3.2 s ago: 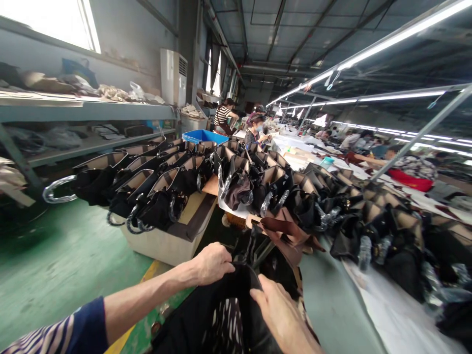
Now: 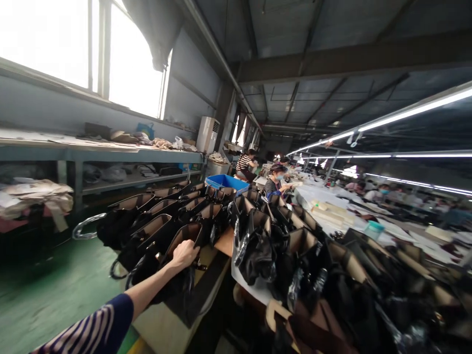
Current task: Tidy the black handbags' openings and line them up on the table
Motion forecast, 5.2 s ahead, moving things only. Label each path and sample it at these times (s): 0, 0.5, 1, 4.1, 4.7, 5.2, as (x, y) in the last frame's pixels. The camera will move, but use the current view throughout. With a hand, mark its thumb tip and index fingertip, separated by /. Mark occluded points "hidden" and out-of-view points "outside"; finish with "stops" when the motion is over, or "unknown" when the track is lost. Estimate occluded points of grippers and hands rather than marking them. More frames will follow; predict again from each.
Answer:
black handbag: (179, 267) (183, 290) outside outside outside outside
left hand: (199, 247)/(194, 251) (201, 270)/(188, 281) unknown

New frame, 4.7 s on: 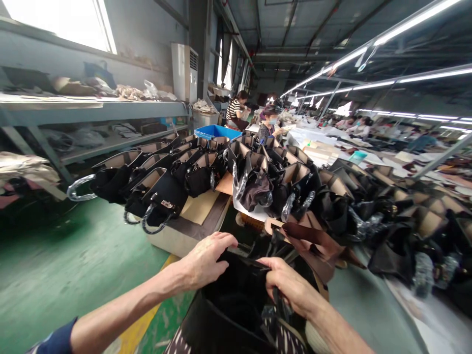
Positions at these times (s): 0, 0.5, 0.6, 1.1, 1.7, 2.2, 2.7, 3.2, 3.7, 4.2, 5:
black handbag: (232, 307) (225, 323) (225, 321) (227, 321) (235, 321) (237, 320) (237, 323) (236, 327) (231, 326) (234, 335) (228, 324)
left hand: (221, 265)/(236, 252) (200, 289)/(216, 266) (200, 284)/(217, 266) (206, 273)/(220, 263) (202, 283)/(226, 266) (207, 281)/(228, 276) (227, 283)/(222, 282) (221, 281)/(214, 287) (221, 283)/(215, 289) (220, 286)/(215, 293) (214, 278)/(208, 284)
right hand: (270, 289)/(250, 272) (263, 309)/(254, 281) (265, 319)/(255, 286) (259, 322)/(250, 294) (278, 310)/(268, 294) (278, 310)/(270, 298) (276, 321)/(266, 298) (278, 331)/(265, 293) (250, 333)/(235, 327) (277, 339)/(262, 331) (255, 299)/(250, 287)

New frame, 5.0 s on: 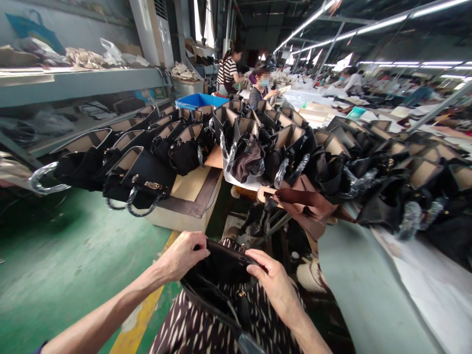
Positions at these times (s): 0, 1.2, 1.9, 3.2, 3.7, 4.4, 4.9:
black handbag: (223, 290) (223, 286) (220, 275) (221, 275) (220, 278) (222, 283) (219, 286)
left hand: (206, 251)/(200, 258) (212, 248)/(203, 257) (210, 239)/(206, 247) (207, 237)/(206, 241) (208, 240)/(207, 246) (211, 243)/(211, 249) (214, 250)/(214, 254)
right hand: (249, 265)/(244, 254) (249, 252)/(245, 252) (248, 243)/(245, 250) (246, 244)/(238, 241) (241, 248)/(242, 256) (235, 246)/(232, 250) (230, 244)/(231, 252)

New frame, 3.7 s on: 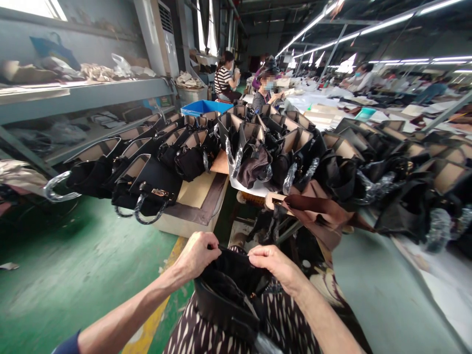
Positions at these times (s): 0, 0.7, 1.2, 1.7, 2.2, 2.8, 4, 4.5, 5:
black handbag: (230, 293) (232, 298) (229, 301) (228, 303) (230, 298) (250, 274) (239, 302) (237, 304) (237, 305)
left hand: (216, 251)/(215, 256) (219, 254)/(220, 261) (223, 262)/(223, 266) (215, 259)/(218, 261) (221, 260)/(227, 245) (227, 248)/(238, 220) (228, 257)/(232, 256) (232, 256)/(230, 257) (235, 254)/(232, 258)
right hand: (251, 259)/(253, 268) (244, 258)/(242, 261) (239, 255)/(240, 264) (238, 256)/(236, 261) (236, 249)/(234, 252) (276, 223)/(271, 227) (251, 255)/(255, 262) (243, 257)/(243, 256) (247, 249)/(247, 256)

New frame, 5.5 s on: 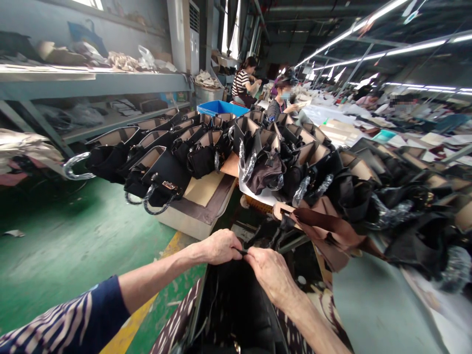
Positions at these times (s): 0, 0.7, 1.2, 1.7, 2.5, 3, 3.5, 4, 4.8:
black handbag: (236, 310) (240, 281) (249, 290) (265, 320) (265, 320) (258, 314) (259, 303) (255, 299) (256, 306)
left hand: (239, 257)/(236, 263) (231, 262)/(233, 226) (224, 261)/(229, 242) (265, 290)/(268, 284) (269, 274)/(268, 278) (266, 273)/(270, 279) (226, 267)/(235, 247) (228, 267)/(234, 260) (233, 253)/(229, 261)
right hand: (249, 255)/(249, 264) (259, 233)/(258, 236) (287, 267)/(286, 271) (299, 300)/(303, 310) (297, 296)/(310, 313) (280, 277)/(276, 282) (281, 276)/(286, 292) (282, 279)/(290, 292) (282, 284)/(290, 297)

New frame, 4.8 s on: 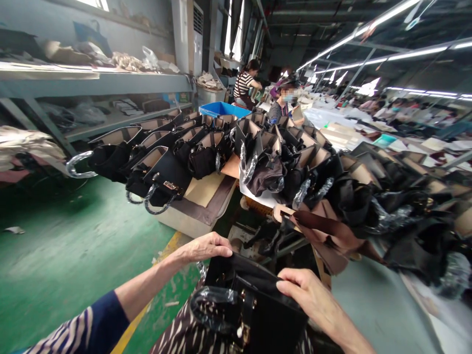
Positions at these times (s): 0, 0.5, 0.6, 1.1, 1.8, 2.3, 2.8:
left hand: (232, 254)/(228, 262) (234, 259)/(251, 264) (235, 261)/(253, 266) (245, 263)/(255, 265) (253, 266)/(251, 271) (253, 265)/(249, 273) (247, 269)/(249, 271)
right hand: (280, 285)/(288, 298) (279, 288)/(290, 303) (279, 289)/(290, 304) (278, 285)/(287, 301) (279, 277)/(271, 276) (266, 267)/(267, 278) (258, 271)/(260, 283)

